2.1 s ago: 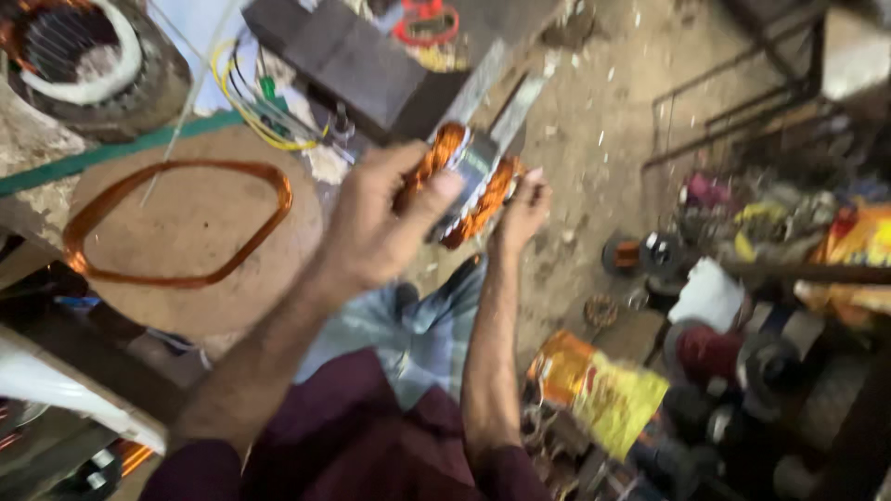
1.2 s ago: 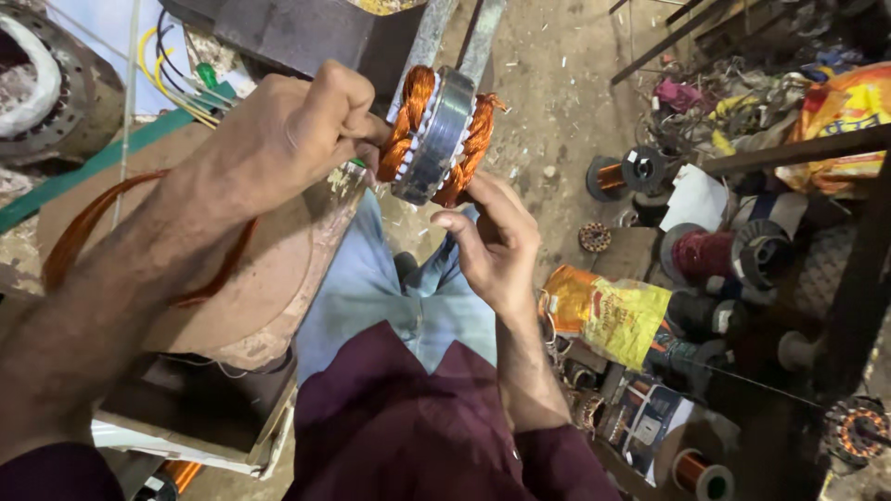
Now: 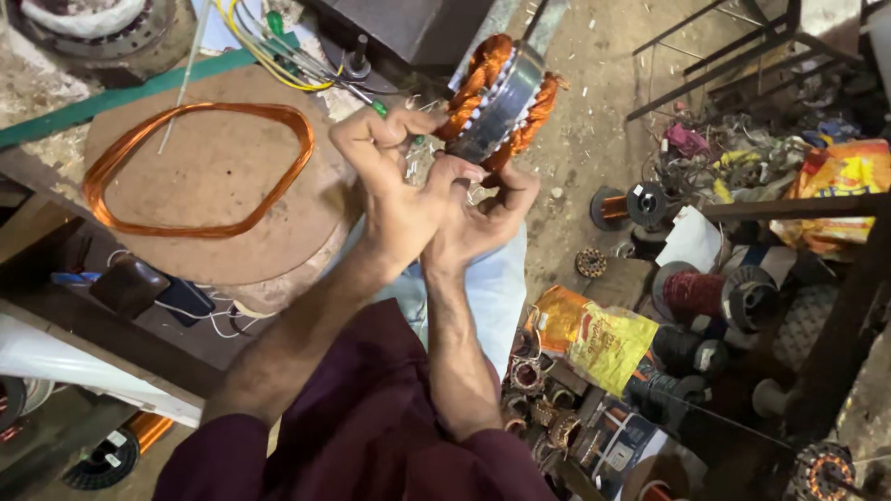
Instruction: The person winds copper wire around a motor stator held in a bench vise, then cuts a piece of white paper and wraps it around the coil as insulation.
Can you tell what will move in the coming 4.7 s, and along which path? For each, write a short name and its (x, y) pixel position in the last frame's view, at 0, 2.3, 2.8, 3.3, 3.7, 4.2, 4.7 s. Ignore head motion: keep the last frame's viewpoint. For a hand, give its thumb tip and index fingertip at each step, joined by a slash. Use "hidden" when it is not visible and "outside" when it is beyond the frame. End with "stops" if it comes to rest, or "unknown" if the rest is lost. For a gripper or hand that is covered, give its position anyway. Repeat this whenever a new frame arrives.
copper-wound motor stator: (498, 103) (504, 143) (520, 151) (530, 145) (564, 150) (554, 173) (539, 145)
green-handled screwdriver: (369, 100) (566, 171) (573, 165) (673, 162) (545, 161) (559, 162) (540, 188)
left hand: (468, 159)/(394, 129) (520, 141)/(484, 122) (533, 147)/(503, 129) (543, 149)/(498, 128) (579, 174)/(518, 131) (551, 217)/(500, 169) (535, 164)/(494, 140)
right hand: (464, 169)/(496, 168) (560, 195)/(570, 174) (567, 182)/(570, 163) (632, 156)/(616, 152) (517, 170)/(519, 152) (532, 157)/(528, 149) (528, 189)/(534, 181)

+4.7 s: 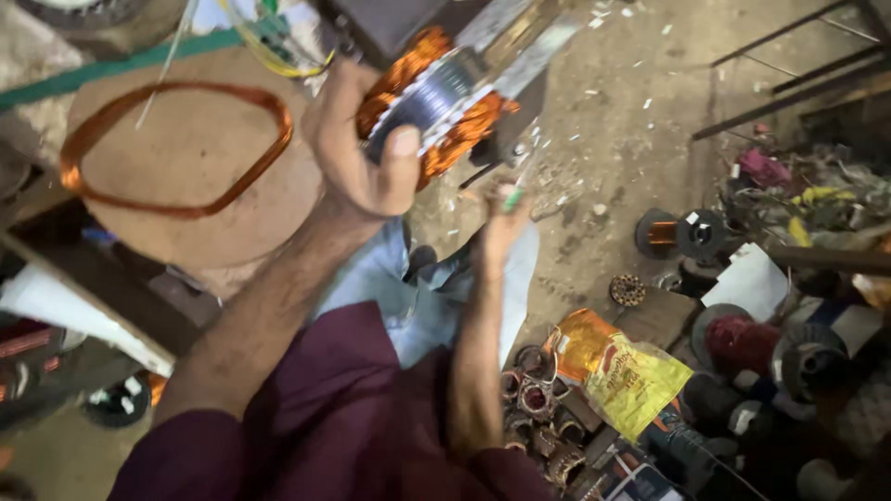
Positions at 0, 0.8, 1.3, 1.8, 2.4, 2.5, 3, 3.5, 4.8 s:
copper-wound motor stator: (432, 111) (428, 94) (422, 97) (415, 93) (456, 174) stops
copper wire coil loop: (177, 149) (177, 149) (177, 149) (177, 149) (177, 149) (166, 133) (176, 158) (211, 290) (425, 316)
green-handled screwdriver: (519, 188) (468, 183) (474, 184) (521, 188) (546, 233) (486, 280) (377, 116) stops
left hand: (407, 132)/(383, 99) (402, 109)/(379, 54) (407, 105)/(380, 50) (399, 101)/(384, 61) (187, 69)/(170, 55) (117, 76)/(99, 61) (45, 110)/(40, 99) outside (356, 339)/(367, 336)
right hand: (509, 188)/(522, 181) (478, 225)/(482, 191) (481, 227)/(481, 194) (478, 187)/(471, 158) (478, 270)/(483, 235) (404, 297)/(401, 262) (248, 153)/(228, 108) (252, 366)/(284, 352) (511, 282)/(502, 299)

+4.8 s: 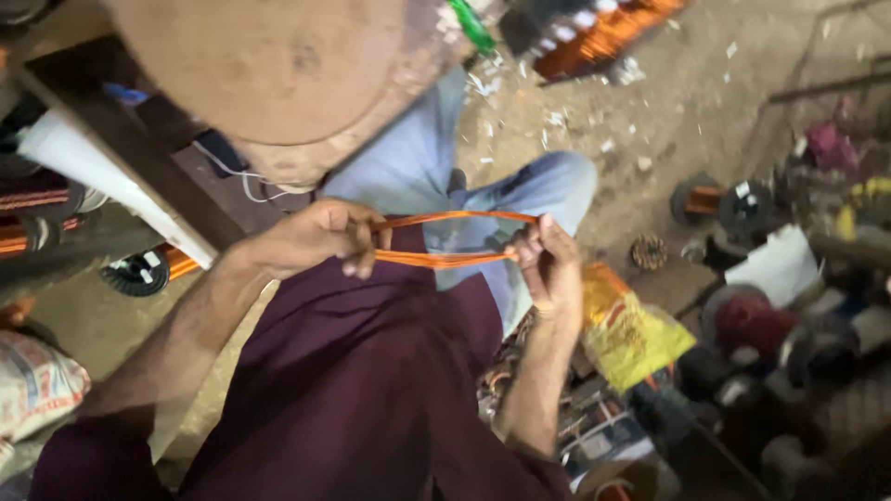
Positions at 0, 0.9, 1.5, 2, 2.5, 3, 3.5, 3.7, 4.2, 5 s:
copper wire coil loop: (448, 238) (581, 206) (593, 214) (552, 239) (549, 217) (520, 203) (493, 231) (489, 222) (494, 194) (535, 189)
left hand: (372, 239)/(385, 240) (487, 191)/(481, 196) (501, 227)/(491, 236) (490, 149)/(493, 204) (498, 149)/(492, 198) (486, 168)/(468, 211) (496, 174)/(468, 217) (472, 153)/(449, 197) (439, 108)/(421, 157) (461, 151)/(450, 196)
right hand: (555, 217)/(540, 234) (610, 277)/(605, 277) (665, 254)/(629, 239) (704, 259)/(655, 277) (656, 268)/(653, 257) (530, 225)/(543, 231) (506, 224)/(521, 210) (536, 211)/(541, 209) (556, 205)/(598, 178) (606, 178)/(636, 169)

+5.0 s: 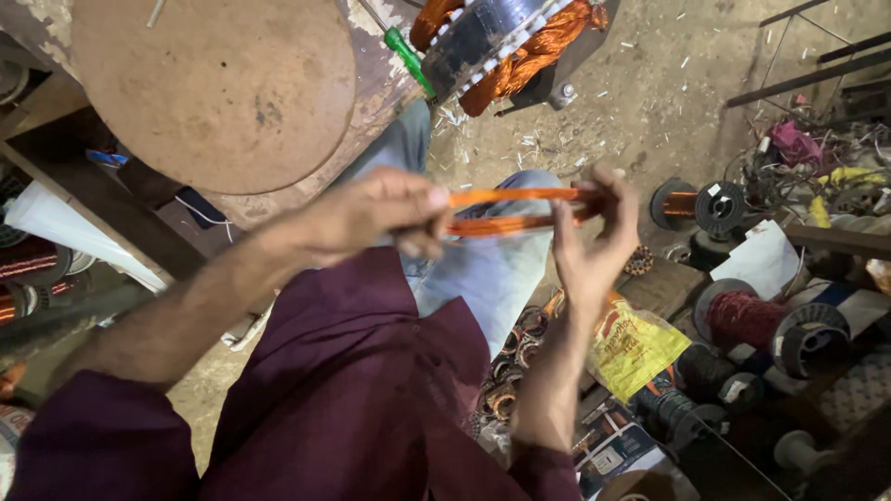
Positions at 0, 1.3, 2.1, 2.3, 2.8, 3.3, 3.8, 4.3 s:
copper-wound motor stator: (501, 42) (501, 42) (508, 25) (507, 25) (496, 29) (501, 21) (448, 11) (448, 11)
copper wire coil loop: (512, 212) (524, 219) (610, 126) (611, 124) (600, 111) (618, 123) (566, 123) (566, 123)
left hand: (435, 195)/(432, 235) (434, 183)/(449, 190) outside outside outside outside (388, 271)/(390, 261) (410, 310)/(409, 283)
right hand: (573, 194)/(599, 181) (453, 216)/(481, 172) (529, 90)/(560, 59) (527, 97)/(538, 79) (517, 107)/(535, 82) (517, 137)/(524, 104) (393, 241)/(393, 238) (386, 222)/(394, 214)

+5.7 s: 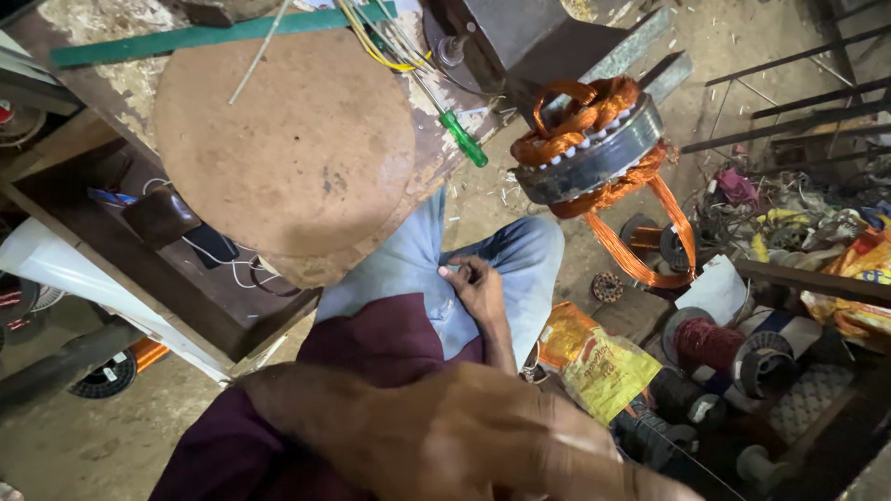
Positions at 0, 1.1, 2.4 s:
red-handled scissors: outside outside (547, 321)
left hand: outside/(618, 481) (515, 361)/(506, 355) (358, 62)/outside
right hand: (443, 272)/(451, 267) outside (599, 324)/(581, 326)

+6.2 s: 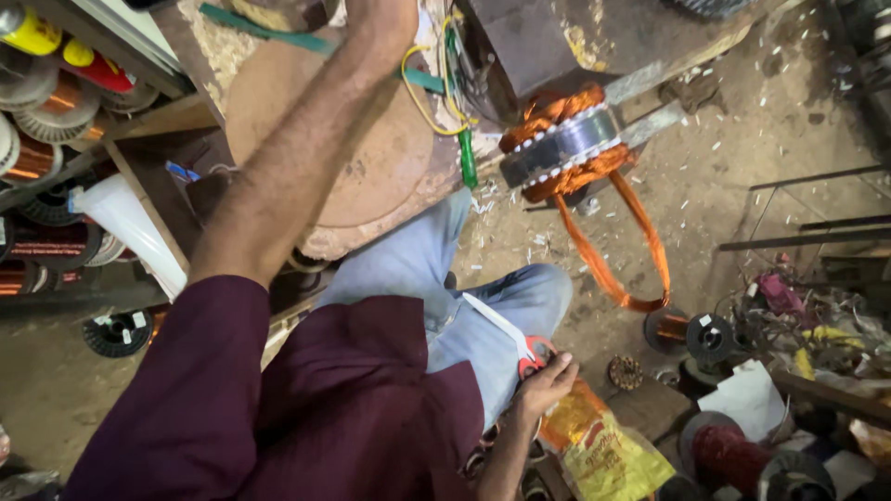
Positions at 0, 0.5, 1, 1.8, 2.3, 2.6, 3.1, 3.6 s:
red-handled scissors: (521, 342) (525, 341) (517, 339) (499, 331) (503, 333) (482, 339) (384, 312) (345, 318)
white insulation paper sheet: hidden hidden (323, 140) (303, 168) (303, 168) (303, 168) (300, 146) (270, 144)
right hand: (570, 353)/(554, 353) (571, 352)/(555, 352) (560, 347)/(551, 353) (497, 355)/(513, 335) (505, 357)/(515, 337) (482, 377)/(481, 342) (376, 342)/(375, 313) (322, 349)/(332, 320)

